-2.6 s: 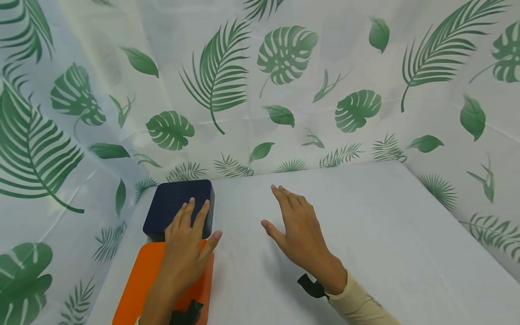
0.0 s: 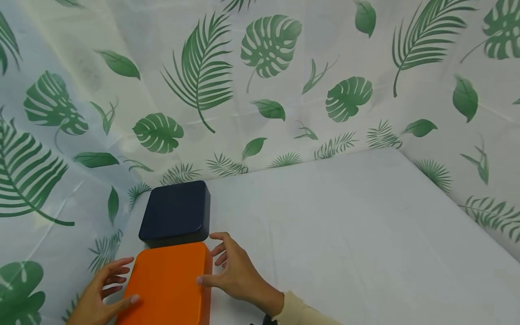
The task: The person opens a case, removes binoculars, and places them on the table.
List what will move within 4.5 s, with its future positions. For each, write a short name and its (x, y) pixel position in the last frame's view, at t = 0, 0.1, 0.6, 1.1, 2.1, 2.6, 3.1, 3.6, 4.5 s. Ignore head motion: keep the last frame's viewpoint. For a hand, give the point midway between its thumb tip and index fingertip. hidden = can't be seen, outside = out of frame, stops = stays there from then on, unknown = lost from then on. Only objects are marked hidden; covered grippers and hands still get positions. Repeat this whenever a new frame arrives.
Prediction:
left hand: (146, 270) (146, 271) (148, 273) (147, 274) (147, 276) (147, 275) (145, 275) (144, 277) (139, 280)
right hand: (211, 254) (211, 257) (208, 262) (209, 267) (211, 273) stops

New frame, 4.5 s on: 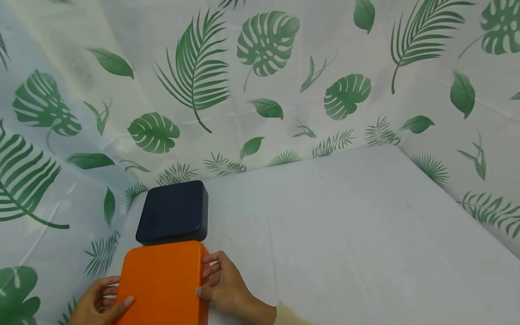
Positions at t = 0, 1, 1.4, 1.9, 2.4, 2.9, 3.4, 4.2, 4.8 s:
orange square lid: (159, 287) (180, 281) (197, 278) (219, 272) (241, 269) (256, 266) (270, 265) stops
left hand: (136, 283) (151, 282) (171, 277) (194, 271) (217, 264) (233, 261) (247, 261) stops
right hand: (209, 276) (231, 264) (246, 261) (266, 255) (287, 250) (300, 248) (312, 250) (313, 251) (312, 255)

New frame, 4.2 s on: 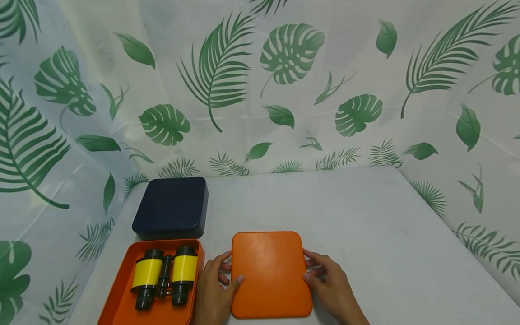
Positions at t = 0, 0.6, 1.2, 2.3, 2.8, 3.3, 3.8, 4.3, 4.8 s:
left hand: (247, 264) (246, 264) (251, 261) (212, 255) (190, 256) (170, 261) (166, 263) (163, 265) (159, 269)
right hand: (311, 262) (310, 265) (301, 253) (250, 253) (223, 261) (203, 262) (192, 263) (184, 265) (181, 264)

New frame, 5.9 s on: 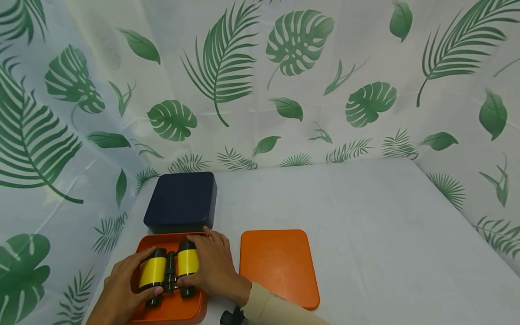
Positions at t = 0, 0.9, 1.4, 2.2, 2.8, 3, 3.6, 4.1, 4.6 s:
yellow and black binoculars: (171, 270) (171, 270) (169, 270) (166, 267) (193, 264) (203, 263) (233, 264) (258, 263) (278, 265)
left hand: (170, 266) (167, 266) (166, 266) (161, 260) (189, 257) (199, 255) (230, 254) (254, 253) (275, 254)
right hand: (192, 257) (192, 259) (190, 258) (190, 253) (216, 251) (226, 250) (256, 252) (280, 251) (301, 254)

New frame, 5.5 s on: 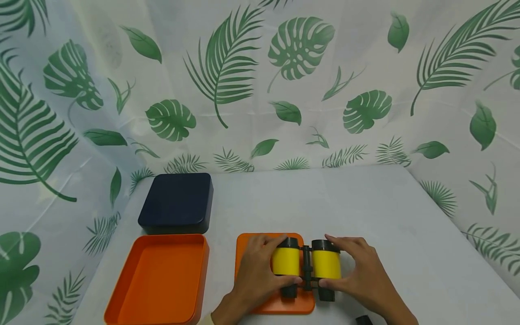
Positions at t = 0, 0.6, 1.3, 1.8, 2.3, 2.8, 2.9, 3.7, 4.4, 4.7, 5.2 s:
yellow and black binoculars: (306, 266) (326, 267) (346, 267) (359, 267) stops
left hand: (304, 254) (324, 254) (344, 254) (356, 254) (360, 254) (358, 251) (357, 250) (317, 235) (274, 224) (256, 214) (217, 198)
right hand: (328, 255) (347, 257) (368, 257) (381, 256) (384, 256) (382, 250) (381, 248) (339, 222) (292, 217) (274, 212) (251, 202)

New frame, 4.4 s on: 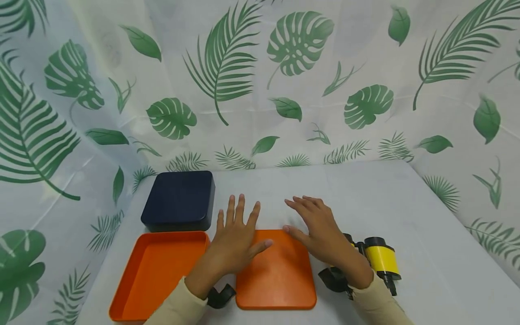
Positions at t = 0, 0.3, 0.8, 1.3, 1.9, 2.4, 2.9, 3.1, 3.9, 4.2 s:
left hand: (274, 221) (257, 211) (218, 195) (191, 188) (170, 185) (168, 188) (167, 190) (167, 190) stops
right hand: (292, 214) (275, 209) (252, 199) (233, 193) (219, 189) (214, 189) (216, 191) (216, 191) (214, 187) (218, 185)

